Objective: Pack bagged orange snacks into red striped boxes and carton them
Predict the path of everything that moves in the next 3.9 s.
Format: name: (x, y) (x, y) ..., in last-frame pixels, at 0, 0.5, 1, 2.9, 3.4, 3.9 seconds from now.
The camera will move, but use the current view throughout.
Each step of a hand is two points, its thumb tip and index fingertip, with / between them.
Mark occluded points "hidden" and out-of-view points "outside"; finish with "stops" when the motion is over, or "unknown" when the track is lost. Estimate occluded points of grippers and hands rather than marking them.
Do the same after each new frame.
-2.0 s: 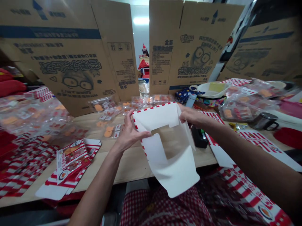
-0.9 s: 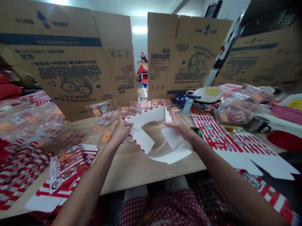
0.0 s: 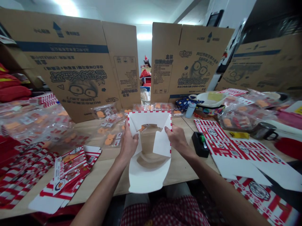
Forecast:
red and white striped snack box: (150, 148) (154, 147) (135, 141) (138, 124) (138, 127) (139, 132)
left hand: (138, 135)/(126, 119) (142, 135)/(134, 125) (132, 117)/(132, 116) unknown
right hand: (166, 127)/(166, 130) (171, 129)/(171, 131) (172, 128)/(170, 110) (161, 136)/(161, 127) (155, 138)/(153, 141) (146, 139)/(146, 141)

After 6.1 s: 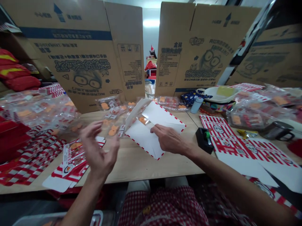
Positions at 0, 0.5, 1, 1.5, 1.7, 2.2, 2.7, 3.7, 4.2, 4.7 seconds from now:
red and white striped snack box: (153, 127) (152, 134) (160, 134) (159, 135) (157, 127) (155, 128) (155, 133) outside outside outside
left hand: (123, 136)/(114, 124) (147, 128)/(146, 101) (157, 124)/(152, 112) (153, 121)/(144, 114) (147, 115)/(138, 116) (144, 128)/(135, 122) (147, 138)/(134, 129) (242, 188)/(212, 155) (286, 217)/(249, 165) (293, 214)/(251, 106)
right hand: (161, 138)/(151, 135) (157, 143)/(149, 140) (168, 138)/(162, 141) (177, 135)/(176, 130) (178, 132)/(176, 121) (175, 122)/(168, 116) (168, 138)/(174, 126) unknown

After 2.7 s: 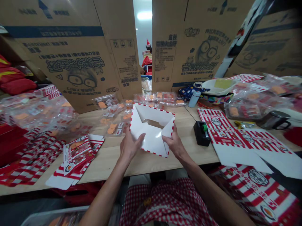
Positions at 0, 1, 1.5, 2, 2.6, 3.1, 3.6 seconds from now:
red and white striped snack box: (152, 129) outside outside outside (156, 146) (154, 138) (157, 116)
left hand: (144, 134)/(131, 126) (230, 175)/(205, 146) (275, 200)/(243, 154) (275, 196)/(238, 95) (149, 135)/(133, 109) (149, 120)/(142, 99) (132, 110)/(123, 94)

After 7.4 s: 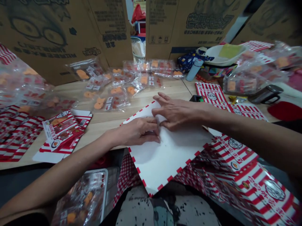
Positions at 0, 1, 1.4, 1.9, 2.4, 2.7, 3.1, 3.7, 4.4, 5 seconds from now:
red and white striped snack box: (163, 143) (159, 91) (155, 95) (157, 91) (167, 89) (169, 93) (170, 93) (164, 100) (146, 122) (144, 120)
left hand: (160, 141)/(161, 142) (124, 82)/(116, 69) (121, 87)/(124, 79) (128, 91)/(128, 90) (157, 101)/(161, 97) (161, 103)/(162, 103) (159, 95)/(163, 96) (157, 92)/(146, 99) (144, 115)/(145, 115) (131, 99)/(134, 103)
right hand: (160, 125)/(157, 119) (171, 62)/(172, 31) (167, 75)/(169, 52) (165, 69)/(167, 57) (174, 64)/(170, 56) (174, 67)/(171, 56) (180, 76)/(173, 53) (172, 83)/(170, 67) (158, 124)/(148, 112) (156, 119)/(150, 117)

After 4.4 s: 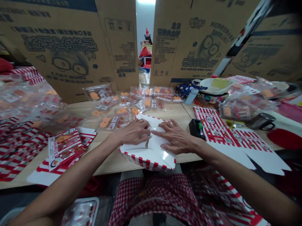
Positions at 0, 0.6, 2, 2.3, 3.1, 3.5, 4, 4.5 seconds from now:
red and white striped snack box: (150, 143) (147, 142) (151, 147) (151, 150) (150, 154) (146, 148) (146, 118) (149, 135)
left hand: (149, 137)/(149, 137) (138, 120)/(140, 124) (150, 134)/(147, 126) (149, 136)/(148, 130) (146, 140)/(145, 144) (136, 127)/(136, 127) (95, 106)/(113, 109) (105, 143)/(112, 144)
right hand: (161, 147)/(152, 134) (160, 141)/(154, 139) (167, 148)/(159, 147) (160, 153)/(151, 137) (159, 154)/(151, 147) (164, 138)/(163, 126) (172, 126)/(180, 103) (177, 151)/(170, 150)

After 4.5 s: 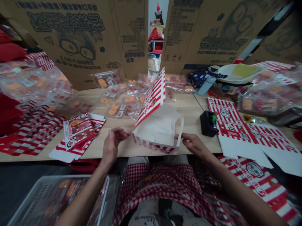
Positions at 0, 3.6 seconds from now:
red and white striped snack box: (157, 124) (148, 118)
left hand: (114, 129)/(121, 131) (156, 137)/(159, 125)
right hand: (186, 142)/(178, 141) (171, 106)/(166, 105)

